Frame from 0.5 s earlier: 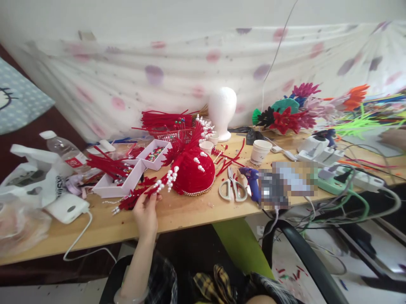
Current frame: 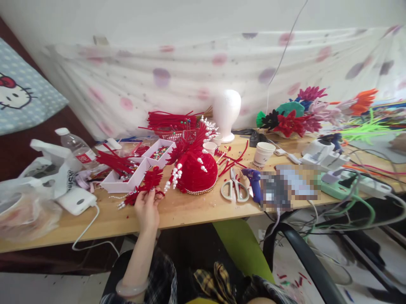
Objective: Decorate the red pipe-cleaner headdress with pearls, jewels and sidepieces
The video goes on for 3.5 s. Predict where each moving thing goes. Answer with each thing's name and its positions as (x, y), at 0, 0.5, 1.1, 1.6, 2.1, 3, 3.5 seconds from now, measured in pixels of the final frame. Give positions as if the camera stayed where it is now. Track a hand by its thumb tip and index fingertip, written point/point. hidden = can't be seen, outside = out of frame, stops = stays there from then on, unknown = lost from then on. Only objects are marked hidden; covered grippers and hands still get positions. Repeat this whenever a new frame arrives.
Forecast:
red leaf-shaped sidepiece with yellow jewel: (151, 180) (145, 191) (196, 204) (200, 201) (207, 200) (204, 216) (189, 228)
left hand: (157, 189)/(151, 192) (150, 201)/(144, 203) (196, 228)/(184, 208) (185, 223)/(188, 222) (186, 215)/(186, 218) (193, 222)/(192, 233) (194, 235)/(189, 232)

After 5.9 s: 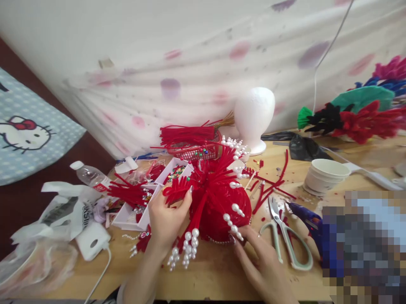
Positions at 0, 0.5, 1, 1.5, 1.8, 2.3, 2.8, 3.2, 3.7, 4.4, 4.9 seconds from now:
red pipe-cleaner headdress with pearls: (219, 201) (219, 200) (222, 200) (221, 201) (221, 199) (221, 196) (214, 193) (216, 193) (218, 192) (209, 198) (202, 200)
red leaf-shaped sidepiece with yellow jewel: (178, 190) (181, 192) (180, 197) (193, 198) (196, 204) (198, 182) (199, 179) (201, 175) (214, 174) (205, 177) (200, 177)
left hand: (186, 191)/(185, 189) (189, 193)/(190, 193) (190, 196)/(191, 197) (194, 194)/(198, 188) (195, 197)/(202, 186) (200, 182)/(204, 183) (200, 181)/(205, 182) (203, 178)/(205, 178) (208, 180)/(211, 178) (206, 189)/(208, 184) (182, 202)/(189, 197)
right hand: (237, 241)/(232, 237) (238, 242)/(234, 236) (238, 241)/(233, 235) (238, 245)/(233, 238) (239, 235)/(234, 226) (235, 220)/(234, 207) (221, 208)/(219, 186) (217, 206)/(217, 185) (222, 205)/(219, 183) (222, 175)/(216, 161) (215, 175)/(213, 174)

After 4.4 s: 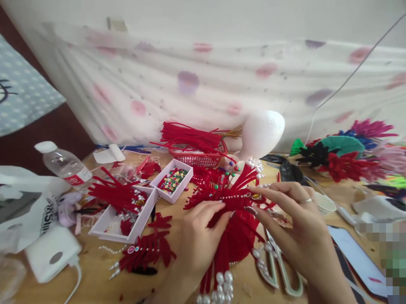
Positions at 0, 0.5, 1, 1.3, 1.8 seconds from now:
red pipe-cleaner headdress with pearls: (231, 224) (217, 221) (221, 225) (222, 219) (222, 219)
red leaf-shaped sidepiece with yellow jewel: (230, 199) (227, 200) (231, 204) (265, 235) (251, 275)
left hand: (226, 212)/(229, 206) (196, 222)/(206, 219) (195, 225)/(204, 222) (193, 227)/(207, 215) (221, 265)/(211, 287)
right hand: (255, 204)/(250, 187) (252, 206)/(249, 203) (263, 220)/(246, 218) (301, 260)/(287, 265) (307, 297)/(289, 300)

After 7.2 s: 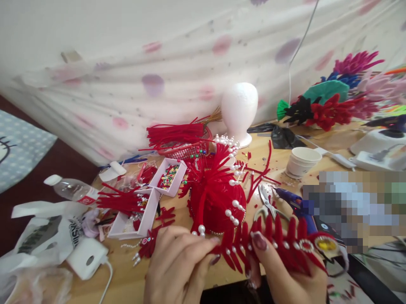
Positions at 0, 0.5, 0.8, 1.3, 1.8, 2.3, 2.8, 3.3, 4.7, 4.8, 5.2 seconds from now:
red leaf-shaped sidepiece with yellow jewel: (276, 246) (263, 230) (264, 245) (273, 252) (274, 262) (260, 256) outside (182, 191) (202, 168) (201, 167) (196, 166)
left hand: (205, 252)/(217, 249) (207, 246)/(219, 244) (213, 247)/(218, 288) (209, 255)/(206, 282) (242, 252)/(250, 259) unknown

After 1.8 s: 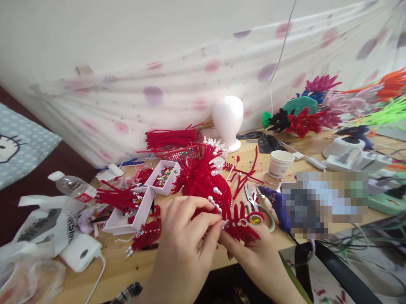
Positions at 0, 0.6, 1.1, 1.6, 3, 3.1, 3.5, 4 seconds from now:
red pipe-cleaner headdress with pearls: (207, 186) (207, 186) (207, 186) (207, 186) (207, 186) (207, 186) (207, 186) (199, 190)
red leaf-shaped sidepiece with yellow jewel: (238, 225) (230, 225) (204, 265) (172, 175) (191, 162) (189, 161) (186, 160) (193, 159)
right hand: (215, 227)/(223, 243) (221, 228)/(222, 239) (209, 265)/(210, 275) (250, 225)/(249, 225) (193, 160)/(191, 154) (191, 159)/(190, 154) (192, 154)/(190, 155) (200, 153)/(194, 152)

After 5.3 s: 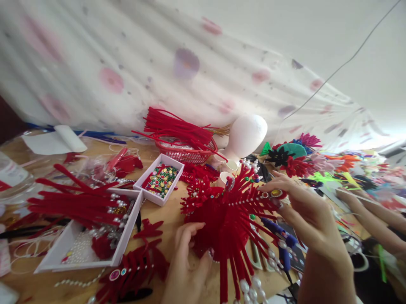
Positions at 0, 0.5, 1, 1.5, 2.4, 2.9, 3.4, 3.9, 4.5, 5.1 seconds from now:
red pipe-cleaner headdress with pearls: (222, 221) (219, 222) (224, 222) (224, 228) (236, 219) stops
red leaf-shaped sidepiece with yellow jewel: (251, 200) (324, 261) (303, 254) (311, 244) (328, 220) (344, 207) (302, 202) outside (295, 286) (289, 271)
left hand: (206, 248)/(202, 227) (189, 232)/(184, 224) (196, 245)/(196, 236) (215, 278)/(208, 262) (245, 280)/(240, 279) (243, 302)/(227, 280) (230, 289)/(216, 280) (236, 290)/(219, 281) (286, 225)/(294, 217) (289, 206)/(292, 204)
right hand: (276, 201)/(263, 194) (347, 270)/(334, 256) (312, 250)/(295, 239) unknown

